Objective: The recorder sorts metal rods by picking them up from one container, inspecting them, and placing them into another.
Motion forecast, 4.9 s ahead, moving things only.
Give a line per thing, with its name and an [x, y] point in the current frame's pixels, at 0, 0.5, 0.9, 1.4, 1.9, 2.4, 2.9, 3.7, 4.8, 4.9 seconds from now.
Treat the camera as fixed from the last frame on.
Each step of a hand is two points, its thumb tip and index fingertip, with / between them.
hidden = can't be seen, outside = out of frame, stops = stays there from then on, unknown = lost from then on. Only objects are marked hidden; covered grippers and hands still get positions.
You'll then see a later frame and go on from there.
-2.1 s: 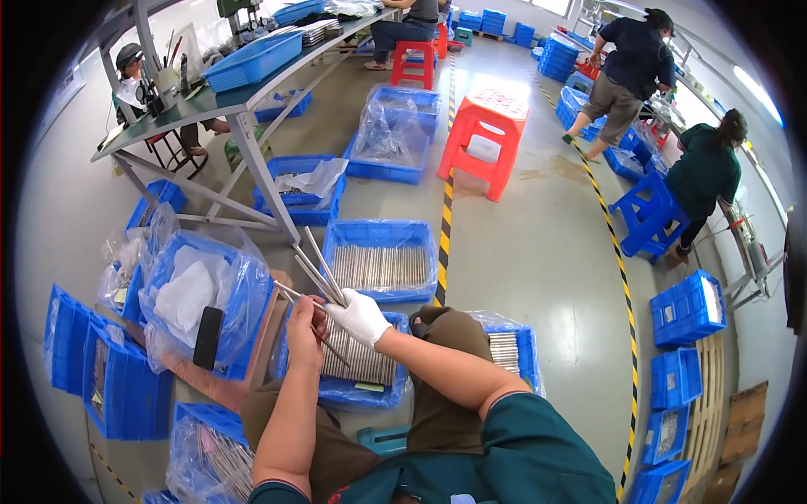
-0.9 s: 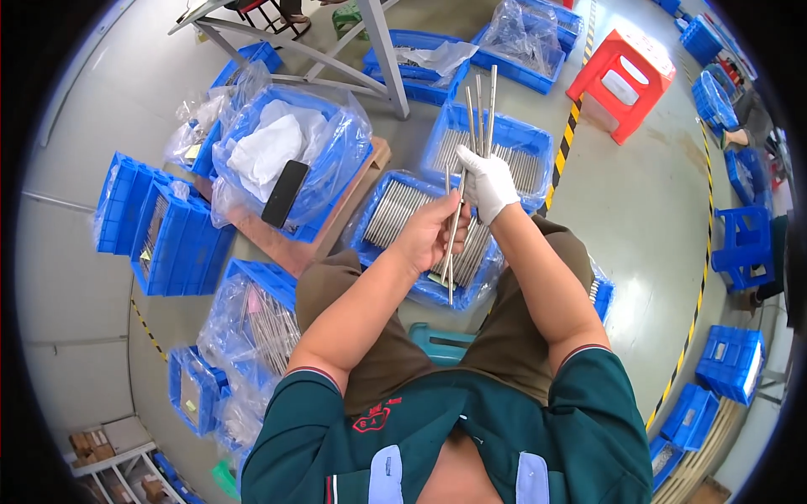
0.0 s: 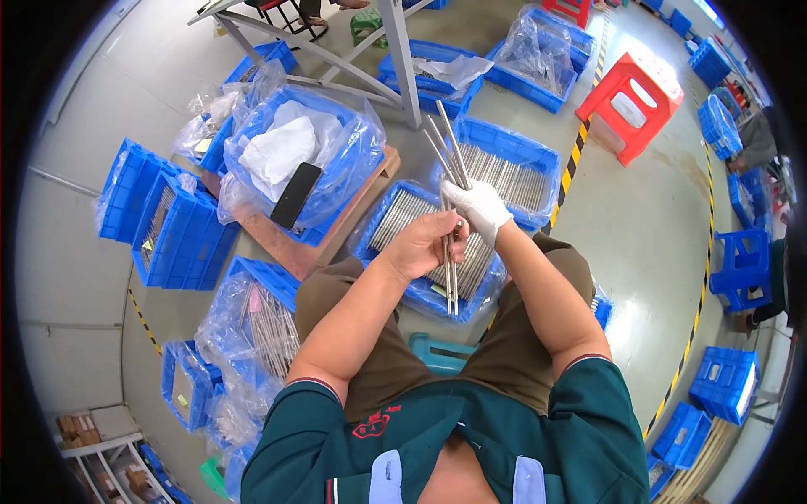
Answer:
bunch of metal rods: [451, 202] [436, 197] [437, 202] [441, 202] [455, 200] [471, 214] [440, 237] [403, 210] [426, 212] [428, 213]
small metal ring gauge: [459, 223] hidden hidden hidden hidden hidden [444, 215] hidden hidden hidden
left hand: [451, 213]/[461, 233] [385, 169]/[406, 176] [404, 169]/[425, 177] [440, 188]/[453, 196] [449, 195]/[453, 219] [469, 207]/[472, 228] [434, 204]/[445, 226] [386, 171]/[404, 181] [419, 179]/[438, 186] [423, 180]/[440, 187]
right hand: [443, 185]/[446, 200] [456, 198]/[457, 215] [452, 205]/[448, 205] [450, 198]/[442, 184] [467, 167]/[468, 181] [477, 155]/[480, 169] [501, 144]/[501, 164] [453, 195]/[460, 214] [445, 200]/[433, 187] [445, 198]/[434, 187]

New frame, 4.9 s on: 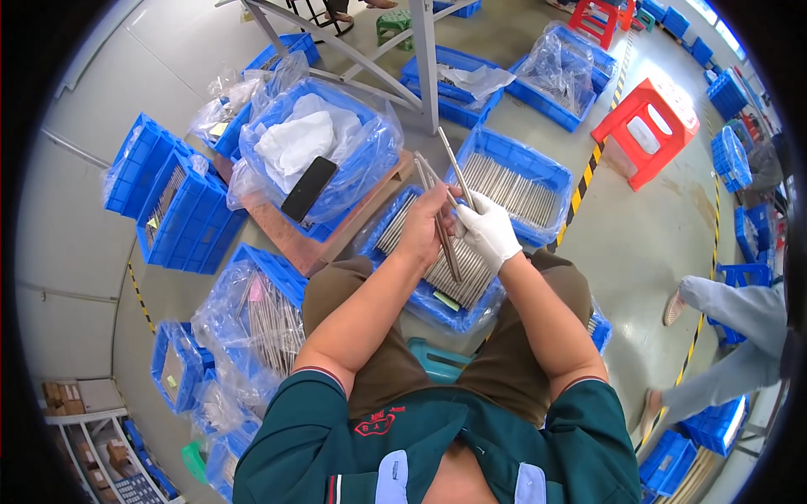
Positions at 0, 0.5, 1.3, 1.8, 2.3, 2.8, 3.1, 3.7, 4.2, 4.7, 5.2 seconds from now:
bunch of metal rods: [441, 219] [457, 237] [460, 253] [424, 214] [424, 211] [443, 219] [439, 214] [453, 239] [478, 268] [458, 255] [487, 255]
left hand: [440, 186]/[456, 194] [461, 203]/[467, 225] [451, 201]/[465, 223] [407, 170]/[424, 179] [399, 166]/[419, 174] [440, 181]/[458, 191] [436, 182]/[452, 190] [474, 210]/[474, 227] [497, 242]/[496, 264] [461, 217]/[468, 236] [477, 226]/[485, 235]
right hand: [460, 206]/[450, 194] [472, 180]/[470, 199] [464, 195]/[471, 214] [469, 207]/[468, 209] [464, 222]/[459, 218] [464, 211]/[454, 194] [459, 210]/[451, 191] [472, 178]/[470, 196] [536, 156]/[530, 169] [466, 209]/[474, 224] [493, 208]/[485, 223]

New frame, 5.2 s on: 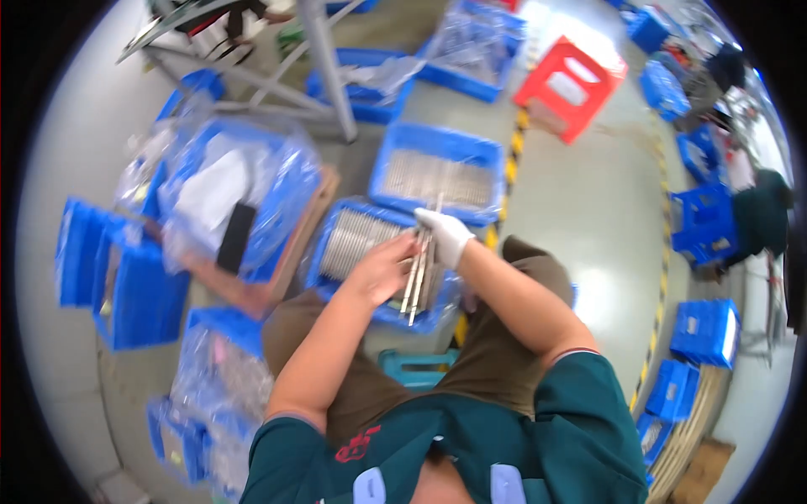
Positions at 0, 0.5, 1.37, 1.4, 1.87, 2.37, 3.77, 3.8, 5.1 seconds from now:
bunch of metal rods: [421, 262] [466, 179] [417, 190] [424, 189] [425, 188] [422, 193] hidden hidden hidden
small metal ring gauge: hidden [355, 248] [326, 238] [330, 237] [332, 240] [331, 240] [252, 241] [250, 241] [247, 246]
left hand: [403, 237]/[413, 244] [345, 241]/[362, 256] [319, 228]/[344, 251] [320, 226]/[345, 250] [323, 232]/[346, 250] [321, 229]/[346, 254] [240, 239]/[270, 238] [235, 240]/[265, 238] [231, 248]/[259, 246]
right hand: [415, 211]/[411, 228] [474, 143]/[469, 152] [417, 179]/[417, 182] [419, 183]/[420, 185] [429, 185]/[433, 187] [421, 186]/[423, 186] [385, 266]/[395, 266] [385, 262]/[395, 263] [374, 251]/[380, 252]

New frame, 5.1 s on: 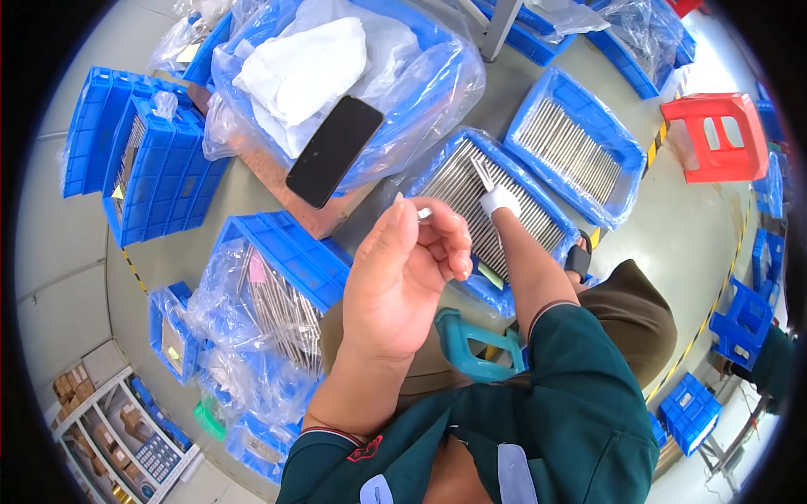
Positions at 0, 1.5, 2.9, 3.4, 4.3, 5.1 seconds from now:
bunch of metal rods: [485, 180] [583, 222] [628, 211] [682, 224] [703, 232] [635, 215]
small metal ring gauge: [424, 213] [488, 168] hidden hidden hidden hidden
left hand: [389, 203]/[447, 221] [465, 143]/[500, 163] [604, 235]/[603, 244] [611, 283]/[600, 292] [615, 299]/[604, 316] [610, 311]/[603, 316]
right hand: [491, 196]/[494, 198] [576, 263]/[572, 268] [609, 244]/[594, 247] [658, 241]/[653, 256] [664, 233]/[665, 239] [599, 247]/[597, 232]

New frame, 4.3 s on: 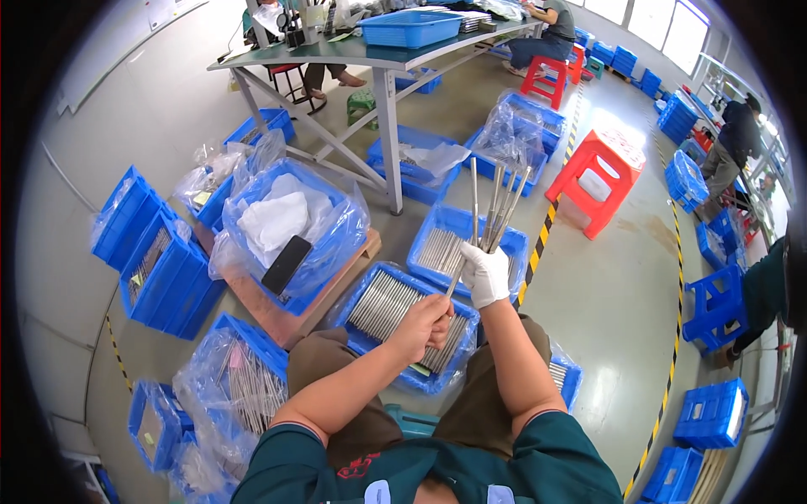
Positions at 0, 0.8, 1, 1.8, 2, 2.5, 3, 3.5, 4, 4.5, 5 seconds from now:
bunch of metal rods: [489, 227] [433, 244] [436, 240] [413, 266] [417, 260] [424, 260] [430, 244] [460, 240] [439, 261] [425, 256] [411, 269]
left hand: [446, 298]/[447, 314] [443, 305]/[449, 316] [411, 272]/[415, 281] [364, 243]/[382, 247] [390, 254]/[405, 258] [388, 256]/[404, 262] [399, 256]/[409, 265] [441, 299]/[442, 315] [420, 281]/[429, 301] [381, 256]/[392, 264] [359, 244]/[377, 250]
right hand: [463, 245]/[471, 250] [424, 274]/[427, 271] [432, 266]/[436, 263] [417, 290]/[423, 296] [418, 281]/[423, 286] [418, 284]/[416, 286] [425, 259]/[426, 270] [447, 242]/[451, 250] [431, 266]/[434, 273] [432, 269]/[438, 280] [426, 288]/[428, 292]

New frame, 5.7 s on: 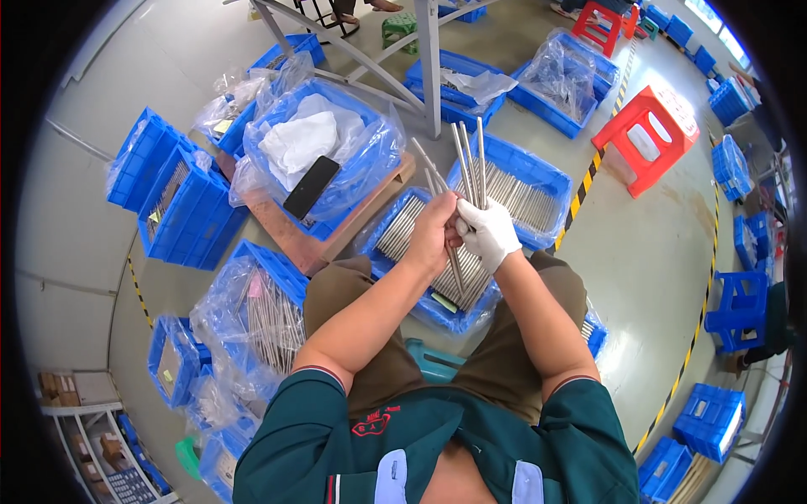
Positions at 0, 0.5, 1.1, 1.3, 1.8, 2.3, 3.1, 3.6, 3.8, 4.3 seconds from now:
bunch of metal rods: [462, 195] [485, 194] [477, 216] [464, 206] [438, 198] [437, 200] [444, 194] [474, 254] [456, 261] [442, 229]
left hand: [450, 196]/[461, 203] [474, 219]/[475, 239] [456, 212]/[464, 234] [457, 211]/[466, 234] [395, 169]/[412, 176] [406, 165]/[425, 174] [442, 188]/[452, 200] [483, 241]/[485, 257] [468, 234]/[470, 252] [447, 203]/[458, 219]
right hand: [461, 201]/[462, 212] [483, 176]/[484, 187] [505, 173]/[505, 191] [460, 194]/[463, 207] [471, 207]/[470, 226] [466, 214]/[469, 225] [468, 190]/[469, 203] [503, 164]/[501, 175] [539, 154]/[536, 171] [455, 190]/[455, 205]

